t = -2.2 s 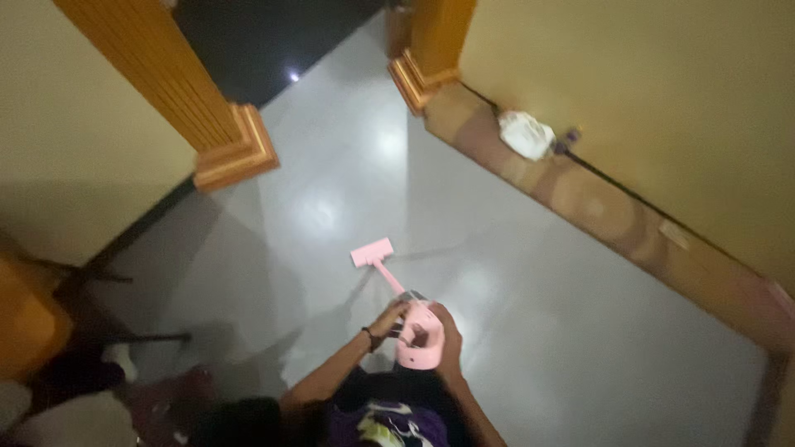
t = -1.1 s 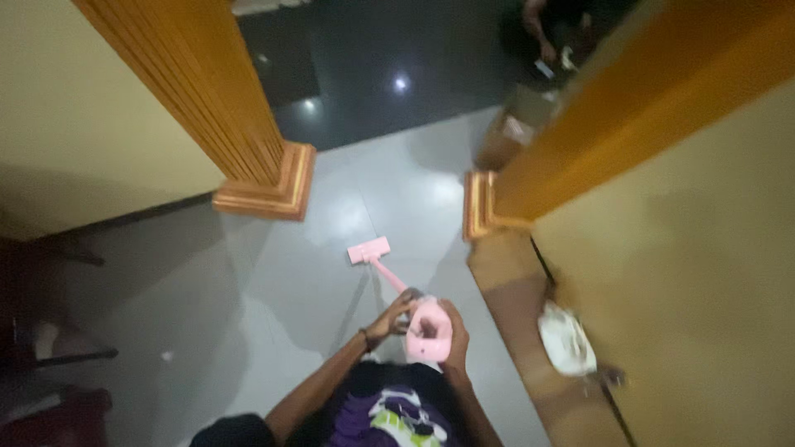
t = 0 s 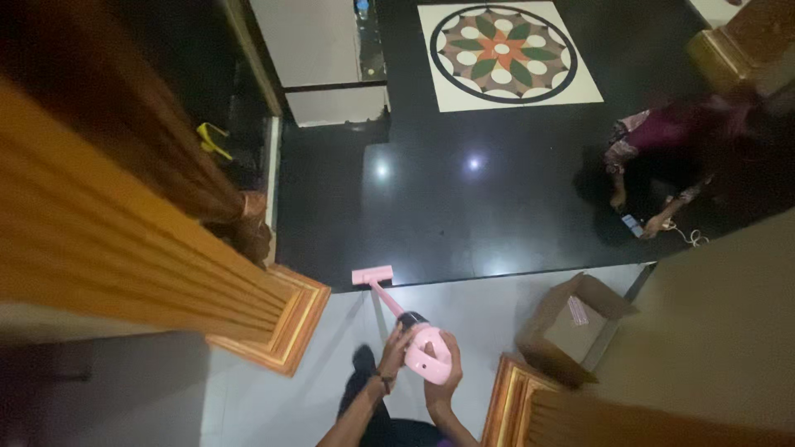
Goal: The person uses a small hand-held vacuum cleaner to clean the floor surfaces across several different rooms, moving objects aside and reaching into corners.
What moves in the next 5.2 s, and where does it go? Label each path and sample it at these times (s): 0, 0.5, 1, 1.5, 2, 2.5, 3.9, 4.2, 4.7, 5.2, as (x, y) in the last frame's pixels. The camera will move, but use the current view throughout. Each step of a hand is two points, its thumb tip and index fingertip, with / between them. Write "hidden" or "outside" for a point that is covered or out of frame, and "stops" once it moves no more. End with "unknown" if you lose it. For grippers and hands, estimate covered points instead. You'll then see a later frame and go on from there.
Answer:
pink stick vacuum cleaner: (410, 324) (375, 190) (390, 138) (408, 86) (421, 16) outside outside outside outside outside
left hand: (414, 324)/(420, 317) (383, 183)/(392, 187) (400, 137)/(406, 134) (410, 92)/(418, 74) (423, 18)/(428, 11) outside outside outside outside outside
right hand: (430, 343)/(441, 333) (384, 203)/(397, 194) (398, 146)/(415, 138) (411, 94)/(422, 90) (415, 23)/(420, 27) outside outside outside outside outside

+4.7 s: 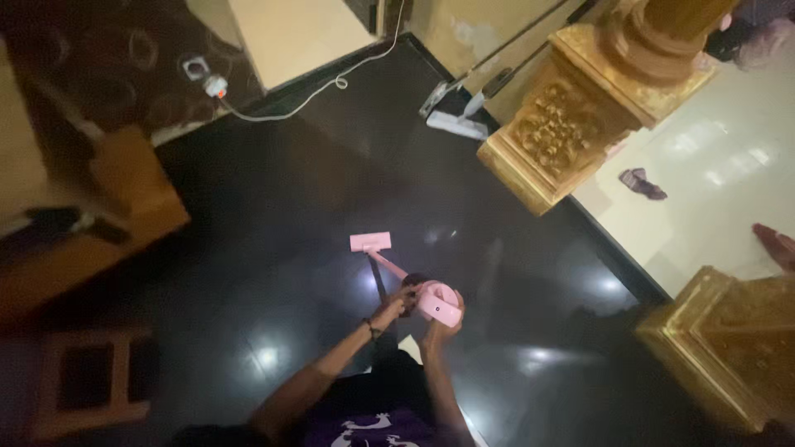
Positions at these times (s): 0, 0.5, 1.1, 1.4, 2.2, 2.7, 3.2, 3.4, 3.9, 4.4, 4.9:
pink stick vacuum cleaner: (415, 283) (408, 139) (409, 52) outside outside outside outside outside outside outside outside
left hand: (421, 294)/(434, 281) (348, 199)/(344, 202) (395, 75)/(393, 80) (395, 48)/(387, 51) outside outside outside outside outside outside outside
right hand: (443, 291)/(458, 288) (420, 139)/(433, 135) (434, 40)/(443, 41) outside outside outside outside outside outside outside outside

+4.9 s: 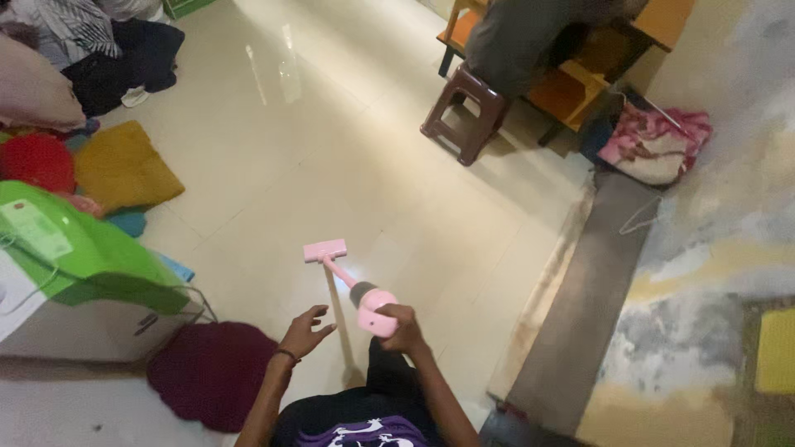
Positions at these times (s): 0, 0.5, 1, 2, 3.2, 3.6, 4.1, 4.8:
pink stick vacuum cleaner: (361, 293) (356, 187) (309, 92) outside outside outside outside outside
left hand: (336, 327)/(327, 307) (323, 233)/(314, 224) (268, 108)/(259, 104) outside outside outside outside outside
right hand: (377, 332)/(377, 318) (358, 220)/(352, 198) (317, 111)/(314, 92) outside outside outside outside outside

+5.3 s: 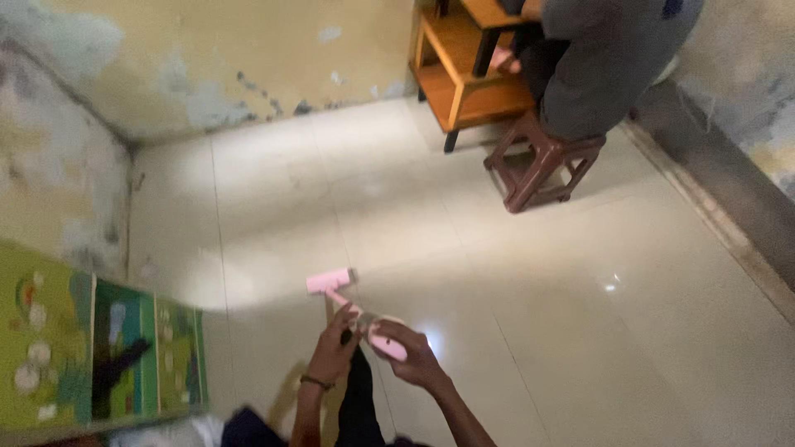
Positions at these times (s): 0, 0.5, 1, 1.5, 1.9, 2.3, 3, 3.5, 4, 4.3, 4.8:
pink stick vacuum cleaner: (366, 323) (383, 356) (339, 279) (302, 216) (292, 149) (282, 131) (274, 189) (308, 290) (372, 406) (369, 404) (332, 338)
left hand: (361, 328)/(349, 299) (342, 372)/(329, 345) (297, 337)/(280, 318) (264, 293)/(243, 287) (284, 242)/(266, 240) (288, 237)/(271, 234) (257, 261)/(247, 249) (307, 313)/(308, 293) (365, 422)/(365, 394) (365, 423)/(363, 378) (356, 363)/(344, 326)
right hand: (377, 349)/(374, 330) (412, 377)/(400, 357) (371, 280)/(359, 258) (326, 230)/(310, 216) (314, 158)/(296, 146) (295, 142)/(276, 130) (292, 216)/(270, 203) (320, 345)/(296, 324) outside outside/(377, 439) (334, 368)/(331, 351)

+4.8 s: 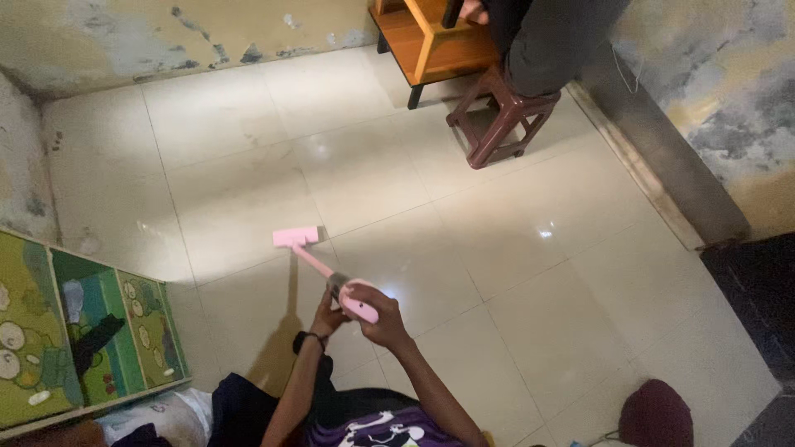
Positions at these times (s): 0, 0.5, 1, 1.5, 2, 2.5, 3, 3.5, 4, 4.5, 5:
pink stick vacuum cleaner: (339, 286) (316, 206) (300, 119) (248, 40) (257, 87) (295, 203) (359, 291) (439, 400) (413, 369) (339, 264) (284, 145)
left hand: (360, 308)/(342, 275) (269, 250)/(272, 244) (281, 158)/(275, 158) (236, 107)/(214, 100) (192, 193)/(181, 193) (215, 327)/(203, 321) (330, 342)/(321, 327) (399, 412)/(381, 389) (362, 398)/(346, 376) (255, 330)/(242, 316) (229, 222)/(221, 210)
right hand: (353, 310)/(350, 294) (359, 221)/(345, 205) (339, 127)/(327, 114) (266, 48)/(253, 32) (273, 89)/(269, 72) (326, 211)/(319, 195) (382, 313)/(374, 303) (459, 422)/(451, 414) (441, 389)/(431, 380) (366, 276)/(357, 260) (294, 183)/(278, 166)

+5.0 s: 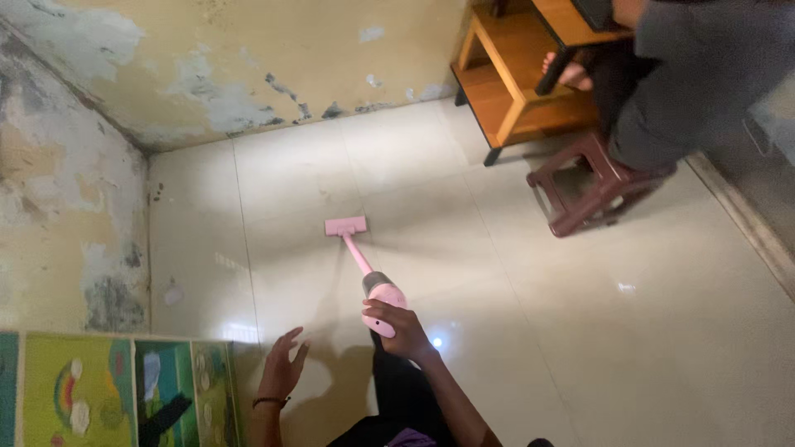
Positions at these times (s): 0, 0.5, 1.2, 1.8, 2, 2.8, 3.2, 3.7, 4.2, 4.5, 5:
pink stick vacuum cleaner: (376, 284) (349, 166) (313, 112) (375, 216) (416, 293) outside outside outside outside outside outside
left hand: (308, 345)/(301, 328) (297, 201)/(293, 190) (267, 119)/(268, 112) (359, 248)/(359, 234) (420, 318)/(430, 301) outside outside outside outside outside outside
right hand: (382, 326)/(369, 313) (359, 195)/(345, 181) (312, 143)/(298, 129) (379, 250)/(367, 241) (434, 329)/(427, 316) outside outside outside outside outside outside

